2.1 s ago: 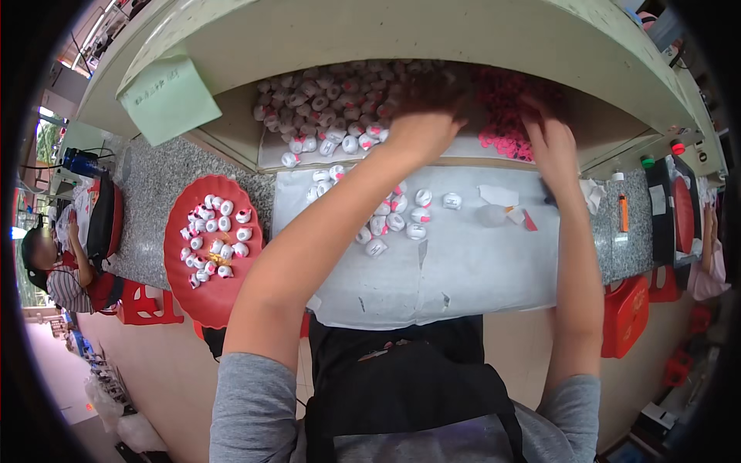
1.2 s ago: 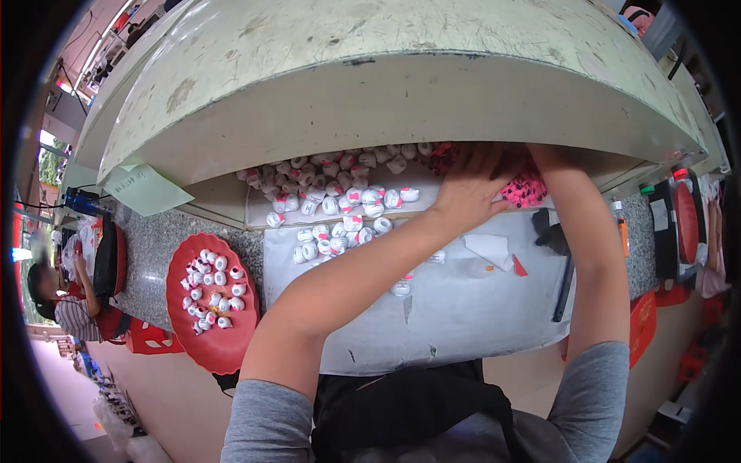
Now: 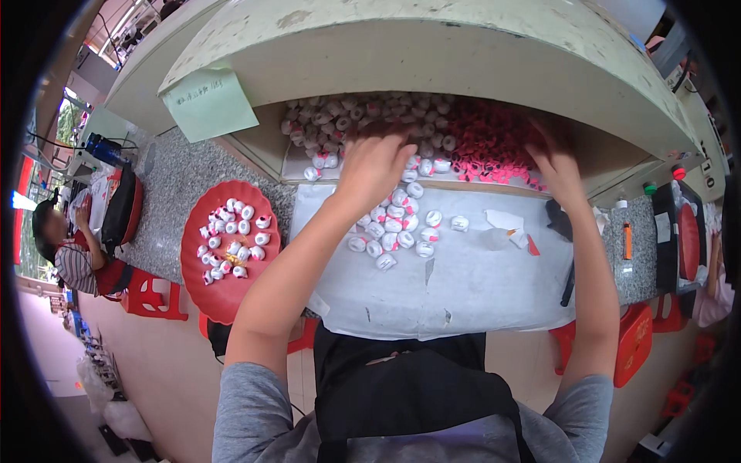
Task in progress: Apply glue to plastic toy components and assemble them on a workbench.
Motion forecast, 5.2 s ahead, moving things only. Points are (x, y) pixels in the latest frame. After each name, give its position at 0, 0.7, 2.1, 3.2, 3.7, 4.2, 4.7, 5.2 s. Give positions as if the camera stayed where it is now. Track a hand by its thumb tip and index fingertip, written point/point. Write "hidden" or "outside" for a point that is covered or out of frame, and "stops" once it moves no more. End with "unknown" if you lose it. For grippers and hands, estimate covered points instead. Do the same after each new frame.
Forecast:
translucent glue bottle with orange nozzle: (496, 238) (506, 238) (451, 315) (445, 320) (446, 323) (442, 322) (443, 322) (453, 316)
white toy cat head with pink bow: (460, 223) (465, 224) (392, 274) (398, 279) (403, 280) (403, 284) (403, 282) (400, 277)
pile of pink toy sunglasses: (492, 145) (506, 137) stops
left hand: (416, 157)/(412, 140) (448, 242)/(463, 214) (385, 288)/(381, 257) (392, 294)/(389, 263) (395, 295)/(394, 263) (400, 300)/(397, 271) (398, 298)/(397, 269) (391, 288)/(392, 259)
right hand: (535, 148)/(536, 122) (490, 241)/(495, 221) (431, 344)/(474, 303) (420, 343)/(464, 316) (420, 343)/(464, 320) (418, 341)/(457, 317) (422, 337)/(458, 317) (424, 338)/(473, 305)

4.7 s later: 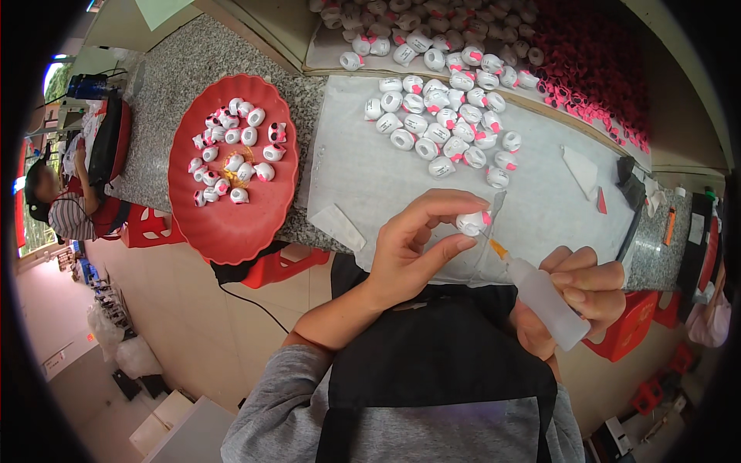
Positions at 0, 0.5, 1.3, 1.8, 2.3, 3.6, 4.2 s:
translucent glue bottle with orange nozzle: (545, 301) (559, 295) (551, 291) (599, 153) (587, 111) (520, 233) (517, 244)
white toy cat head with pink bow: (472, 222) (471, 216) (473, 215) (433, 188) (442, 187) (467, 220) (471, 241)
tiny pink toy sunglasses: hidden hidden hidden hidden (566, 108) (467, 231) (471, 251)
left hand: (468, 245)/(473, 206) (464, 233)/(467, 191) (466, 233)/(464, 191) (435, 210)/(423, 162) (438, 207)/(432, 166) (458, 240)/(463, 207) (459, 262)/(465, 235)
right hand: (517, 320)/(567, 299) (516, 319)/(588, 288) (524, 312)/(576, 284) (576, 148)/(584, 131) (568, 106)/(575, 107) (474, 249)/(487, 208) (467, 258)/(471, 223)

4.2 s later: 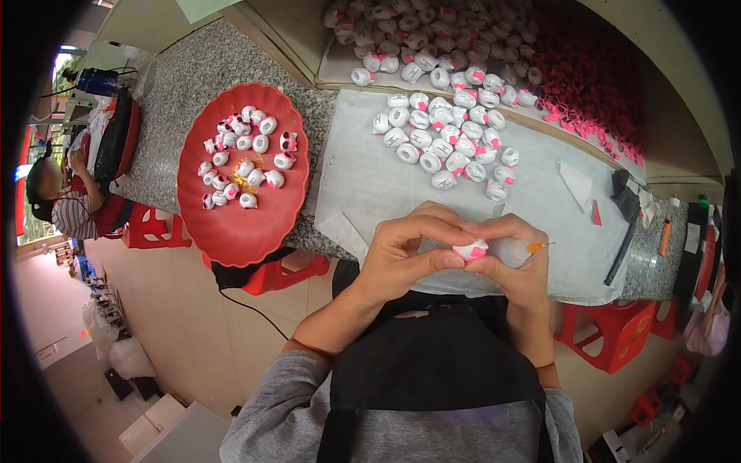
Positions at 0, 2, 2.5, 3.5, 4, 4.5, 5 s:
translucent glue bottle with orange nozzle: (514, 251) (492, 230) (510, 242) (557, 298) (548, 300) stops
white toy cat head with pink bow: (470, 249) (281, 177) (291, 181) stops
white toy cat head with pink bow: (381, 123) (381, 123) (386, 123) (471, 224) stops
left hand: (459, 268)/(465, 243) (305, 197)/(291, 172) (380, 135)/(382, 112) (465, 242)/(464, 198) stops
right hand: (467, 264)/(471, 231) (458, 239)/(457, 198) (510, 254)/(509, 216) (538, 324)/(577, 283) (525, 318)/(572, 284) (537, 306)/(573, 289) (531, 314)/(570, 291)

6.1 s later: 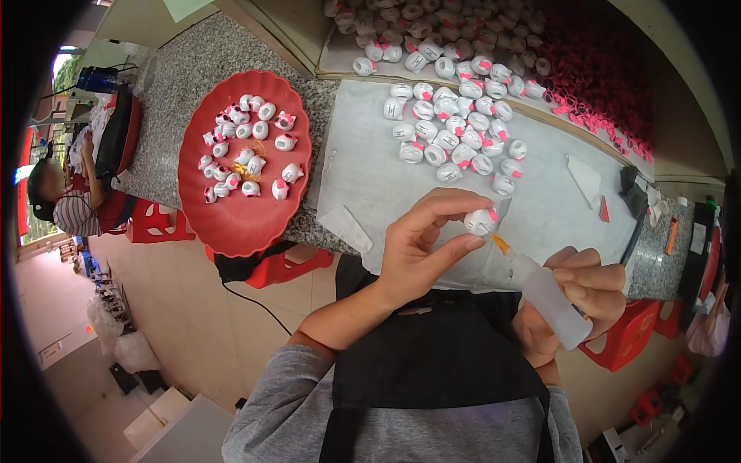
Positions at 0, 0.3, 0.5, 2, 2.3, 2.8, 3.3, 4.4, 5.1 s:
translucent glue bottle with orange nozzle: (550, 301) (547, 304) (554, 299) (543, 235) (541, 233) (519, 244) (529, 246) (524, 243) (547, 224)
white toy cat head with pink bow: (480, 221) (480, 219) (480, 219) (470, 210) (477, 221) (475, 228) (484, 248) (477, 243) (276, 162)
tiny pink toy sunglasses: hidden hidden hidden (482, 234) (482, 232) (475, 239) (485, 258) (480, 253) hidden
left hand: (478, 243)/(479, 201) (477, 241)/(481, 202) (478, 241)/(482, 204) (463, 231)/(464, 194) (470, 239)/(475, 210) (467, 249)/(473, 212) (471, 262)/(476, 242) (468, 261)/(469, 235) (395, 172)/(396, 148)
right hand: (522, 312)/(567, 293) (525, 313)/(569, 294) (533, 303)/(576, 288) (493, 239)/(505, 224) (495, 237)/(507, 225) (473, 259)/(489, 207) (481, 266)/(490, 230) (484, 261)/(483, 223) (548, 229)/(549, 189)

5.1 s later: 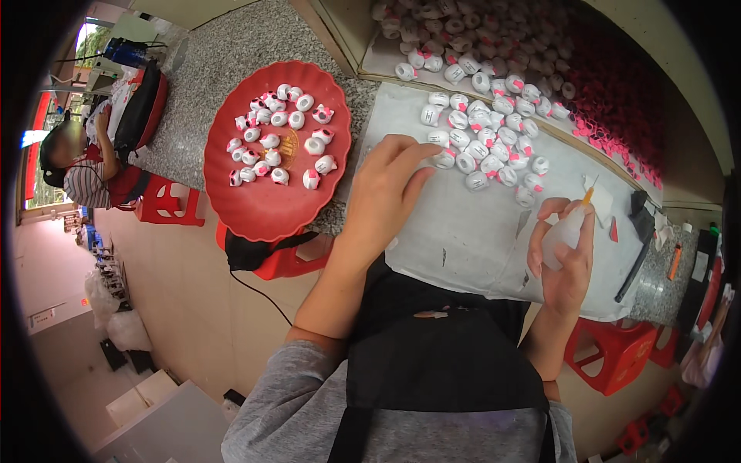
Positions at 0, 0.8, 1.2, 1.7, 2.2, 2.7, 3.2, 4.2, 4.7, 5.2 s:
translucent glue bottle with orange nozzle: (564, 235) (614, 258) (579, 309) (575, 307) (574, 310) (572, 309) (575, 301) (612, 187) (555, 241) (548, 242)
white toy cat head with pink bow: (442, 159) (491, 207) (509, 228) (510, 229) (512, 231) (514, 232) (512, 223) (479, 198) (501, 220) (501, 222)
tiny pink toy sunglasses: hidden hidden hidden hidden hidden hidden hidden (567, 165) (500, 235) (497, 232)
left hand: (427, 175)/(432, 152) (487, 229)/(493, 193) (500, 255)/(502, 207) unknown
right hand: (565, 239)/(568, 203) (610, 274)/(626, 237) (557, 333)/(601, 302) (556, 324)/(595, 304) (552, 324)/(594, 309) (544, 319)/(591, 308) (553, 307)/(596, 294) (574, 171)/(577, 170) (514, 243)/(521, 235) (508, 247)/(531, 198)

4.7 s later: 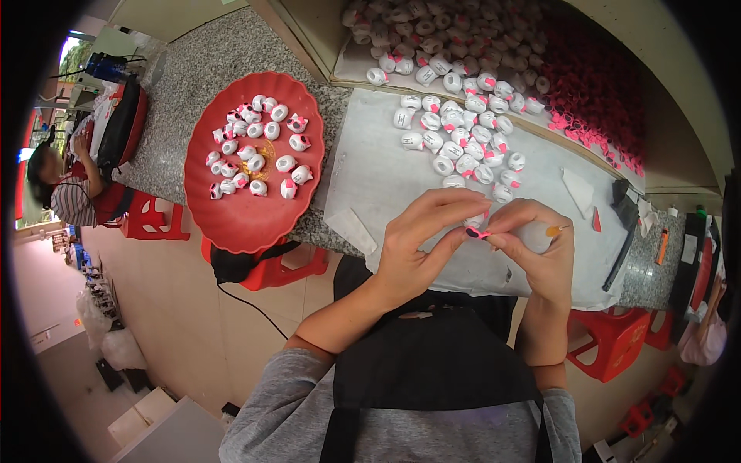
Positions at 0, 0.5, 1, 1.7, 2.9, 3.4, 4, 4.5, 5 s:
translucent glue bottle with orange nozzle: (534, 236) (526, 237) (519, 241) (517, 243) (543, 223) (547, 223) (585, 264) (550, 289) (551, 290)
white toy cat head with pink bow: (475, 219) (474, 220) (479, 237) (476, 233) (272, 112) stops
white toy cat head with pink bow: (454, 182) (454, 182) (454, 182) (454, 182) (449, 182) (455, 185) (472, 217) (476, 224) (475, 222)
left hand: (466, 237)/(480, 206) (469, 241)/(473, 203) (465, 256)/(476, 226) (466, 246)/(477, 216) (451, 198)/(449, 176) (440, 185)/(452, 165) (474, 236)/(478, 202) (472, 243)/(478, 210) (473, 243)/(477, 207)
right hand: (491, 241)/(498, 232) (486, 245)/(507, 194) (474, 260)/(487, 225) (475, 247)/(481, 215) (543, 238)/(542, 202) (549, 238)/(546, 197) (579, 291)/(605, 242) (512, 318)/(571, 280) (516, 316)/(570, 280)

